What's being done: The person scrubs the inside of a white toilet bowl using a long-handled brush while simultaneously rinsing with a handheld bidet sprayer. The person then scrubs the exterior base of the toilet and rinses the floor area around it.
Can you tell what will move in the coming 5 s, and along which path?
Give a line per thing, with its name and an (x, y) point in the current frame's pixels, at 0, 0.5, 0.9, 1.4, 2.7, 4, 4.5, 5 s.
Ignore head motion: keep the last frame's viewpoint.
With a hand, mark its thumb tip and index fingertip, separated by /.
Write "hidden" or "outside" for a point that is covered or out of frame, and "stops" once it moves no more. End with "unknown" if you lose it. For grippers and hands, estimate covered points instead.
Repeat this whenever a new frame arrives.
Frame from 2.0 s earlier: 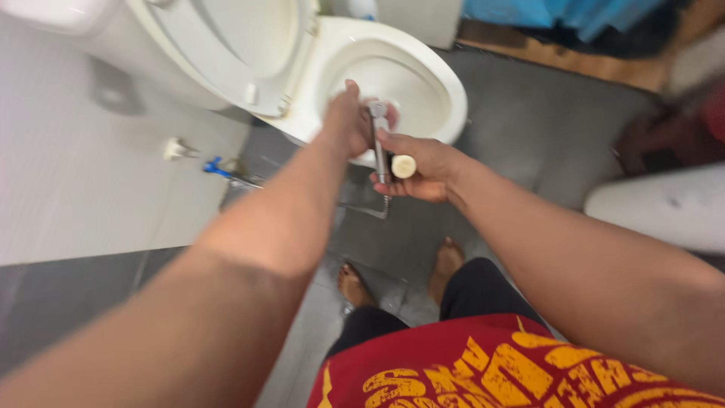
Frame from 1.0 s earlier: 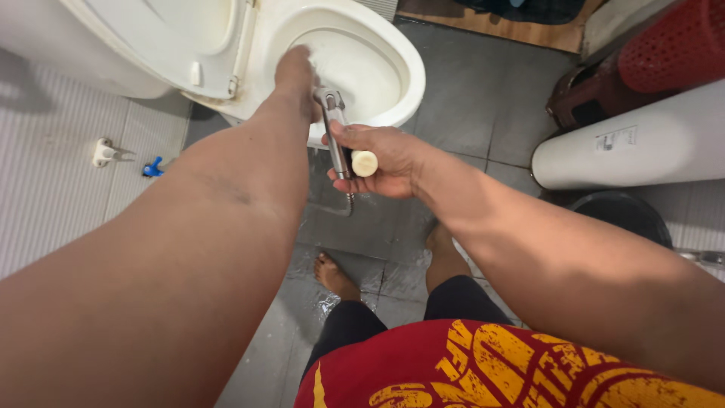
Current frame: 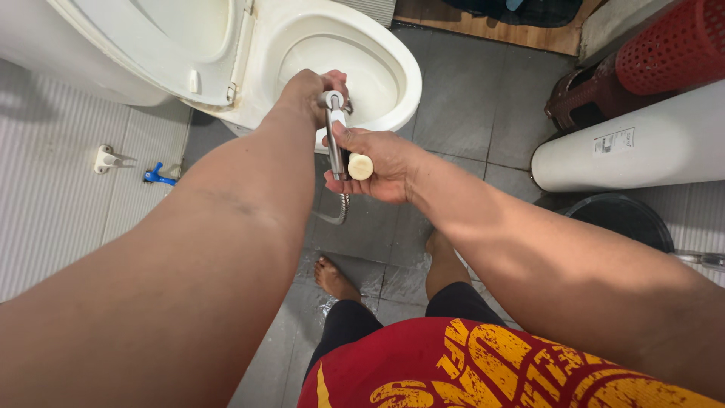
chrome handheld bidet sprayer with hose: (336, 131) (335, 123) (334, 122) (337, 127) (330, 122) (336, 108) (334, 97) (334, 94)
long-handled toilet brush: (358, 162) (355, 154) (356, 154) (357, 156) (360, 152) (356, 135) (350, 136) (347, 132)
left hand: (321, 78)/(335, 76) (312, 69)/(314, 75) (317, 65)/(323, 70) (320, 64)/(326, 81) (318, 58)/(333, 76) (353, 117)/(356, 125) (352, 115)/(349, 128) (353, 114)/(348, 125)
right hand: (334, 122)/(323, 145) (336, 113)/(322, 137) (337, 113)/(322, 137) (338, 119)/(326, 139) (332, 110)/(323, 134) (350, 121)/(334, 140) (438, 58)/outside outside

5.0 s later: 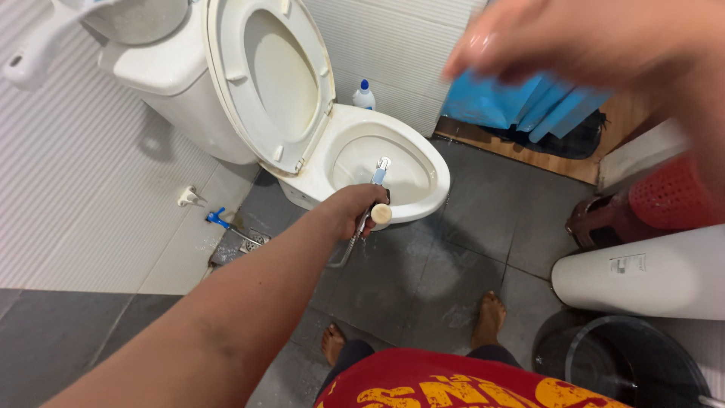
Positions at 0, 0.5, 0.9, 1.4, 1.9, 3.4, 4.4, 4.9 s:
chrome handheld bidet sprayer with hose: (377, 181) (385, 180) (386, 183) (392, 188) (405, 178) (394, 164) (389, 158) (393, 154)
long-handled toilet brush: (381, 210) (389, 212) (390, 220) (396, 223) (415, 203) (424, 179) (469, 183) (442, 194)
left hand: (388, 198)/(383, 205) (393, 199)/(387, 209) (393, 204)/(390, 209) (395, 206)/(391, 217) (411, 190)/(403, 190) (395, 162)/(387, 182) (391, 155)/(387, 175) (395, 153)/(390, 174)
right hand: (440, 124)/(440, 116) (387, 322)/(389, 296) (389, 334)/(394, 308) (470, 114)/(467, 139) (397, 190)/(388, 195) (446, 194)/(440, 190) (526, 202)/(506, 188) (482, 202)/(457, 194)

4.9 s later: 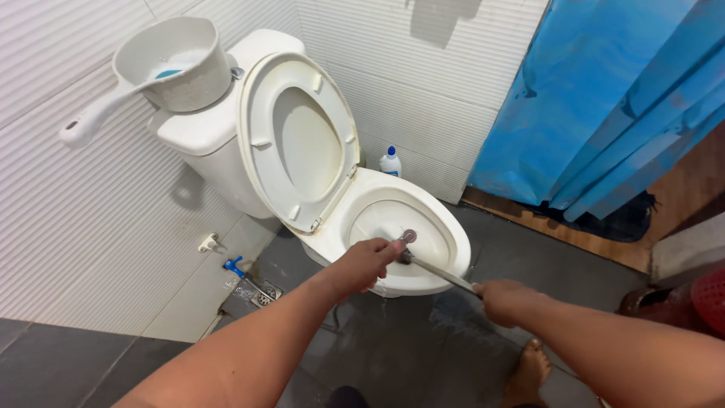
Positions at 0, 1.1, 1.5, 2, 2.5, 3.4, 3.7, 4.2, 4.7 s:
chrome handheld bidet sprayer with hose: (400, 241) (417, 244) (401, 255) (399, 260) (376, 265) (357, 255) (357, 256) (357, 251) (360, 248)
long-handled toilet brush: (455, 280) (474, 233) (499, 270) (436, 283) (441, 291) (407, 260) (398, 259) (387, 249) (389, 261)
left hand: (400, 242)/(396, 259) (418, 245)/(414, 262) (401, 259)/(397, 277) (400, 262)/(395, 276) (374, 268)/(371, 280) (358, 258)/(357, 270) (357, 259)/(357, 274) (356, 253)/(357, 273) (358, 252)/(360, 269)
right hand: (498, 297)/(471, 281) (536, 255)/(501, 233) (566, 292)/(527, 269) (460, 294)/(454, 288) (478, 306)/(466, 298) (437, 269)/(436, 272) (418, 278)/(427, 282) (400, 261)/(409, 265) (397, 267)/(411, 278)

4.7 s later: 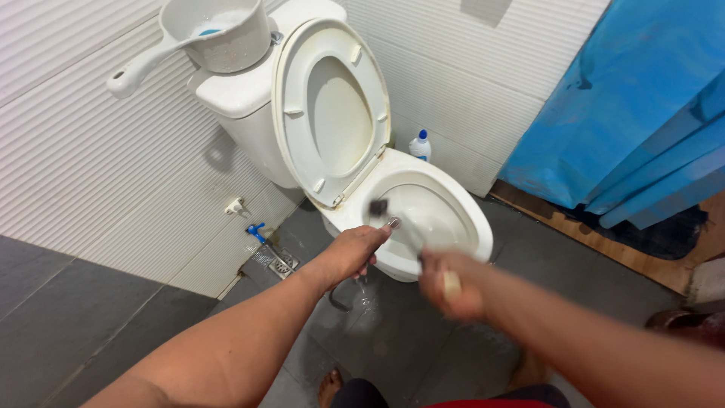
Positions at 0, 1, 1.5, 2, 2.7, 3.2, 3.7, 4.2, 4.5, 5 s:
chrome handheld bidet sprayer with hose: (387, 227) (384, 228) (373, 231) (366, 242) (354, 243) (347, 290) (384, 345) (372, 370) (336, 370) (281, 342)
long-handled toilet brush: (415, 244) (444, 203) (419, 211) (414, 213) (398, 255) (416, 347) outside outside outside (350, 407)
left hand: (385, 230)/(384, 248) (380, 232)/(378, 249) (370, 233)/(372, 250) (367, 243)/(364, 264) (353, 246)/(358, 264) (341, 299)/(345, 306) (385, 356)/(383, 356) (375, 391)/(372, 363) (338, 397)/(342, 369) (274, 369)/(290, 339)
right hand: (421, 250)/(435, 263) (451, 196)/(458, 201) (422, 214)/(427, 211) (423, 222)/(421, 222) (417, 272)/(417, 277) (445, 404)/outside outside outside outside outside

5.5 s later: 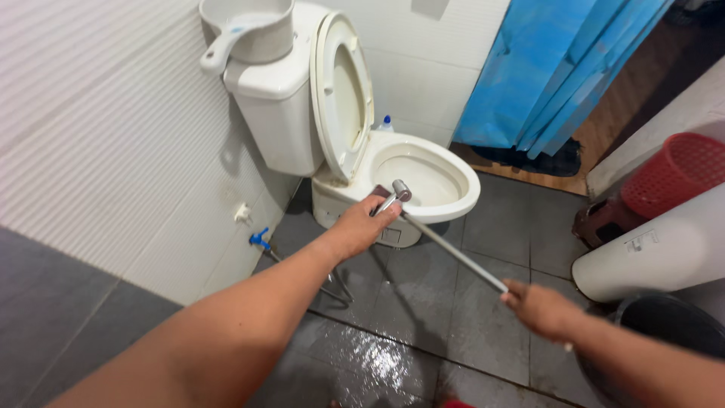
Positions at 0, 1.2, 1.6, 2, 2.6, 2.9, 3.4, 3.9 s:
chrome handheld bidet sprayer with hose: (389, 201) (326, 202) (309, 213) (315, 228) (307, 214) (313, 223) (337, 248) (347, 261)
long-handled toilet brush: (467, 262) (409, 218) (381, 227) (380, 229) (378, 234) (388, 240) (382, 267) (396, 263)
left hand: (398, 208)/(390, 211) (332, 204)/(334, 213) (311, 221)/(316, 217) (314, 232)/(315, 242) (306, 219)/(307, 224) (315, 230)/(318, 231) (335, 254)/(338, 252) (348, 268)/(348, 266)
right hand: (499, 294)/(504, 279) (444, 242)/(445, 225) (405, 251)/(408, 234) (405, 255)/(412, 240) (406, 259)/(415, 248) (411, 266)/(421, 261) (395, 290)/(407, 290) (410, 282)/(419, 285)

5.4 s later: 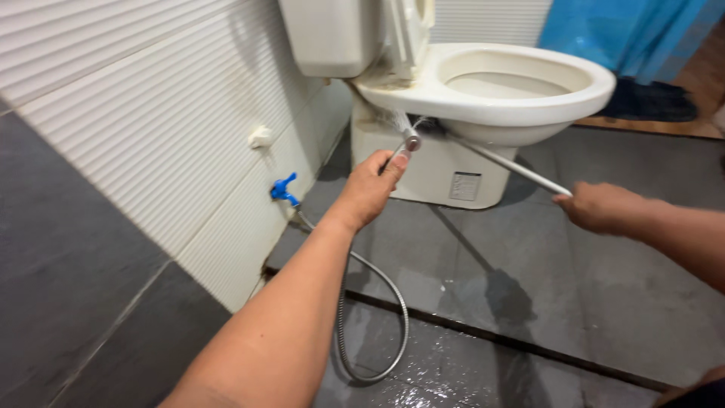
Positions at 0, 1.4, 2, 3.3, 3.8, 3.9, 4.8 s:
chrome handheld bidet sprayer with hose: (401, 154) (390, 160) (392, 168) (421, 186) (402, 183) (394, 186) (433, 209)
long-handled toilet brush: (521, 171) (441, 142) (444, 161) (488, 200) (441, 193) (451, 202) (610, 257)
left hand: (405, 156)/(401, 170) (395, 165)/(394, 174) (394, 172)/(392, 185) (424, 190)/(421, 202) (403, 190)/(402, 203) (400, 190)/(398, 205) (437, 212)/(433, 224)
right hand: (556, 194)/(579, 203) (459, 155)/(495, 171) (468, 177)/(494, 191) (519, 227)/(543, 249) (470, 212)/(491, 223) (482, 225)/(507, 240) (638, 275)/(669, 287)

